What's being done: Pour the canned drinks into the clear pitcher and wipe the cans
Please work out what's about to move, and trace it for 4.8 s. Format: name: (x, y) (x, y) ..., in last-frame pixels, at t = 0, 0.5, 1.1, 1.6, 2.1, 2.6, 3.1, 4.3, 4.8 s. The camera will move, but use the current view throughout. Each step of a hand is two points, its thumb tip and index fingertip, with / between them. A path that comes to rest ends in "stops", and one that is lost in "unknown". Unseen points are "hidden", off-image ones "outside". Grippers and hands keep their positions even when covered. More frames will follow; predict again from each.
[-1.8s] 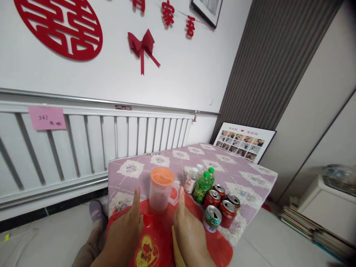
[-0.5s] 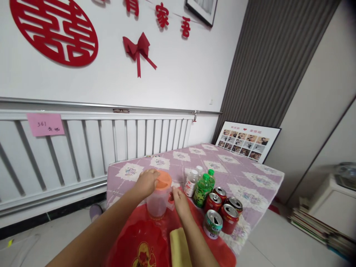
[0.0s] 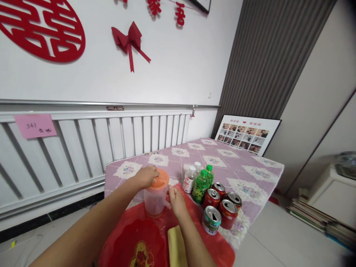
orange pitcher lid: (159, 179) (159, 179) (159, 179) (159, 179) (159, 178) (158, 179) (159, 179) (158, 176) (147, 166)
left hand: (157, 181)/(157, 177) (156, 181)/(156, 177) (158, 180)/(156, 175) (158, 177)/(155, 173) (154, 184)/(158, 184) (155, 184)/(157, 186) (158, 179)/(155, 175) (158, 172)/(156, 169) (150, 160)/(152, 165)

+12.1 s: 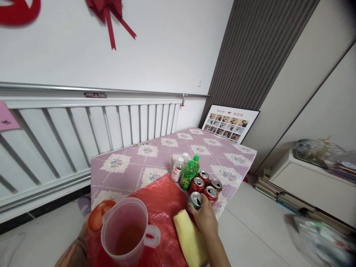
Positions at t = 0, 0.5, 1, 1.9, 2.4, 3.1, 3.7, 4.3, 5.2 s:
teal drink can: (195, 202) (167, 185) (107, 202) (101, 207) (108, 207) (111, 209) (118, 216) (125, 220) (121, 225)
right hand: (192, 202)/(200, 193) (166, 190)/(173, 168) (105, 221)/(111, 179) (145, 223)/(146, 208) (145, 225)/(144, 210) stops

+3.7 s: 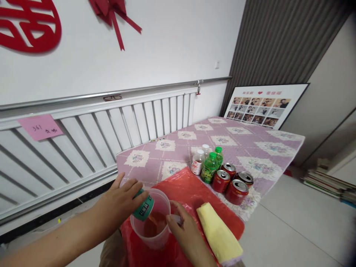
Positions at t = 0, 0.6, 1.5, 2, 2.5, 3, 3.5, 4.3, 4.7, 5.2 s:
teal drink can: (142, 206) (149, 210) (146, 215) (147, 218) (144, 195) (146, 190) (152, 195) (179, 176) (148, 175) (131, 183)
left hand: (133, 201)/(148, 194) (152, 211)/(156, 204) (149, 220)/(155, 210) (150, 217)/(154, 211) (136, 205)/(147, 182) (147, 203)/(142, 178) (154, 206)/(148, 183) unknown
right hand: (168, 215)/(165, 204) (169, 217)/(166, 203) (168, 216)/(166, 203) (169, 216)/(166, 203) (168, 215)/(165, 204) (171, 208)/(176, 185) (152, 210)/(162, 166) (178, 176)/(189, 154) (149, 184)/(156, 152) (141, 193)/(136, 157)

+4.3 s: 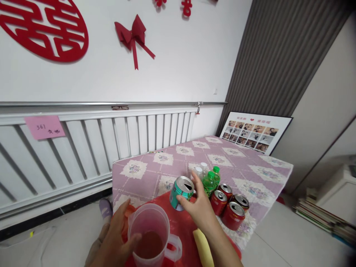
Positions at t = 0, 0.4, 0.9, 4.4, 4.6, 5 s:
teal drink can: (181, 193) (154, 189) (140, 195) (121, 193) stops
red drink can: (233, 216) (233, 216) (233, 216) (237, 219) (227, 216) (192, 205)
right hand: (179, 193)/(191, 171) (151, 198)/(161, 166) (142, 207)/(142, 169) (229, 217)/(242, 211) (221, 218)/(232, 207) (191, 215)/(194, 191)

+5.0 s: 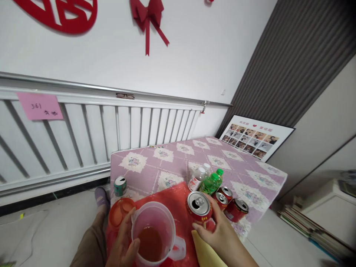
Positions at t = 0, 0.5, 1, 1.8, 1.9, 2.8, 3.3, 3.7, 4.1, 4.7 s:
red drink can: (199, 208) (170, 204) (165, 206) (166, 206) (166, 206) (171, 198) (168, 199) (162, 206) (162, 208) (166, 206)
right hand: (198, 219)/(201, 194) (182, 210)/(169, 188) (176, 203)/(162, 190) (174, 200)/(164, 191) (172, 201)/(163, 190) (173, 195)/(164, 188) (167, 202)/(158, 194) (158, 210)/(149, 202) (160, 214)/(151, 209) (161, 213)/(152, 206)

